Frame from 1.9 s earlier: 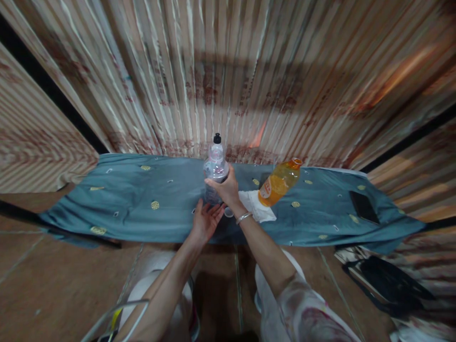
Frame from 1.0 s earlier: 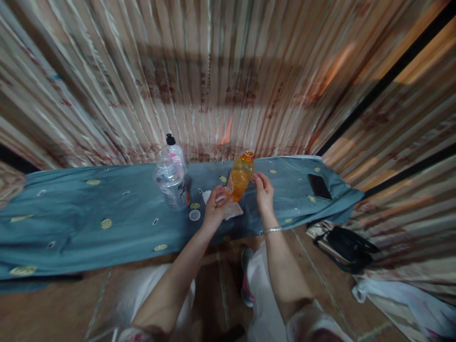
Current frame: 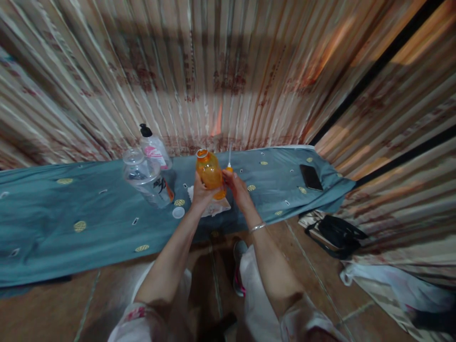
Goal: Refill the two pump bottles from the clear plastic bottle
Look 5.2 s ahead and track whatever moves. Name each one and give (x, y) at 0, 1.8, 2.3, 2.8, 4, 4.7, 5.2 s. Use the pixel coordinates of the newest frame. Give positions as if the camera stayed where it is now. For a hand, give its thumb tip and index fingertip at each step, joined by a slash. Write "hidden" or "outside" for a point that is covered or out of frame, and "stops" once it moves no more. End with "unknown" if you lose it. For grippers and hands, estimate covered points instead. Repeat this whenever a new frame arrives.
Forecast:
orange plastic bottle: (209, 173) (208, 185) (210, 192) (211, 198) (205, 184) stops
white tissue: (214, 203) (218, 167) (208, 183) (212, 161) (216, 177) (221, 192) (227, 198)
left hand: (225, 184)/(208, 170) (219, 201)/(203, 179) unknown
right hand: (233, 171)/(221, 171) (219, 169)/(215, 165) (203, 205)/(192, 189) (191, 179)/(190, 183) (215, 177)/(210, 169) (221, 191)/(217, 184) (227, 175)/(221, 170)

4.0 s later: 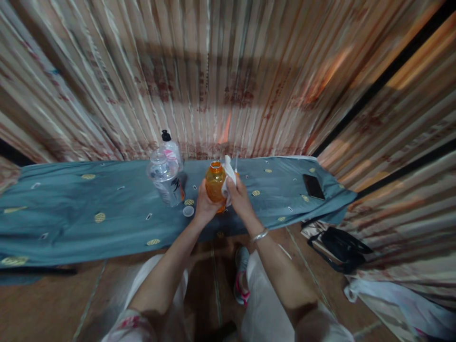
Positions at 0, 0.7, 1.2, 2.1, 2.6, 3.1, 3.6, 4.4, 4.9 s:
orange pump head with tube: (236, 172) (236, 172) (234, 176) (296, 162) (329, 146) (295, 113) (209, 155) (209, 162) (199, 163)
white tissue: (229, 177) (229, 194) (234, 200) stops
right hand: (226, 178)/(221, 171) (228, 194)/(225, 187) (234, 180)/(228, 175) (298, 158)/(295, 163) (334, 143)/(329, 149) (300, 110)/(290, 118) (211, 164)/(214, 164) (208, 174)/(213, 169) (212, 178)/(211, 170)

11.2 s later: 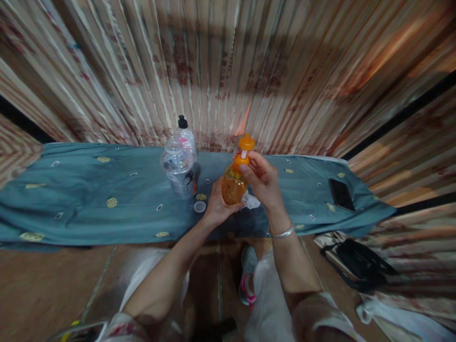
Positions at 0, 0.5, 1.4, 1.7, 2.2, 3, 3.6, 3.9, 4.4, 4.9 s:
right hand: (240, 167)/(240, 156) (232, 166)/(241, 159) (234, 167)/(243, 161) (233, 166)/(242, 161) (241, 166)/(241, 161) (235, 167)/(234, 157) (232, 168)/(236, 157) (232, 168)/(235, 159) (230, 168)/(239, 157) (228, 170)/(236, 154)

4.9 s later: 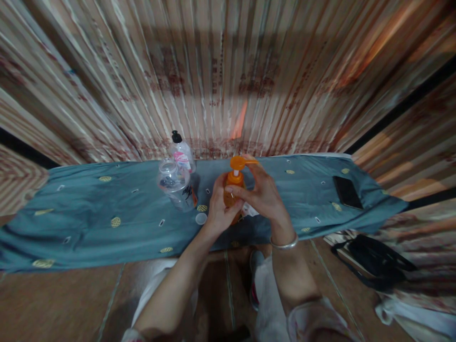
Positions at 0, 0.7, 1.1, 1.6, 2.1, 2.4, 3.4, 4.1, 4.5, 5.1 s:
orange plastic bottle: (233, 197) (231, 197) (231, 197) (228, 199) (225, 209) (225, 216) (265, 161) (267, 150) (268, 151) (260, 154)
orange pump head with tube: (237, 167) (237, 167) (237, 167) (231, 174) (239, 187) (236, 197) (281, 128) (277, 119) (284, 122) (277, 123)
left hand: (241, 198)/(231, 175) (241, 198)/(230, 174) (239, 197)/(229, 175) (243, 207)/(222, 174) (230, 219)/(217, 186) (226, 220)/(215, 189) (241, 224)/(230, 196) (239, 221)/(230, 195) (227, 222)/(217, 196) (208, 224)/(207, 207)
right hand: (224, 185)/(231, 167) (225, 181)/(229, 171) (226, 180)/(228, 172) (221, 187)/(226, 175) (228, 192)/(233, 186) (225, 195)/(233, 190) (270, 142)/(274, 143) (267, 127)/(268, 123) (272, 131)/(274, 127) (178, 159)/(185, 138)

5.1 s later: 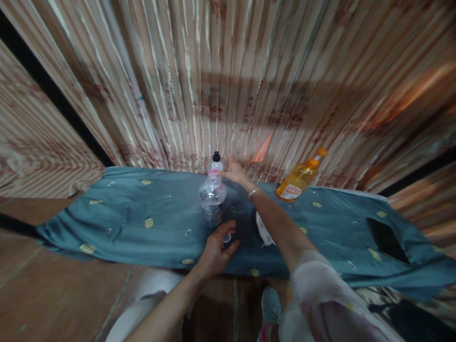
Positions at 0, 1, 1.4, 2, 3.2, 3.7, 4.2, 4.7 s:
clear bottle with pink label: (216, 171) (236, 232) (245, 254) (239, 266) stops
black pump head: (217, 157) (248, 207) (262, 225) (251, 223) (249, 224) (252, 224) (252, 224) (258, 219)
left hand: (237, 241)/(237, 223) (247, 253)/(229, 215) (250, 277)/(243, 239) (245, 283)/(239, 246) (244, 280)/(237, 244) (244, 282)/(237, 246) (248, 285)/(241, 251) (245, 283)/(238, 250)
right hand: (214, 174)/(222, 156) (239, 234)/(247, 219) (250, 223)/(246, 225) (249, 228)/(248, 224) (248, 226)/(251, 227) (247, 228)/(249, 227) (253, 227)/(246, 221) (251, 225)/(253, 217)

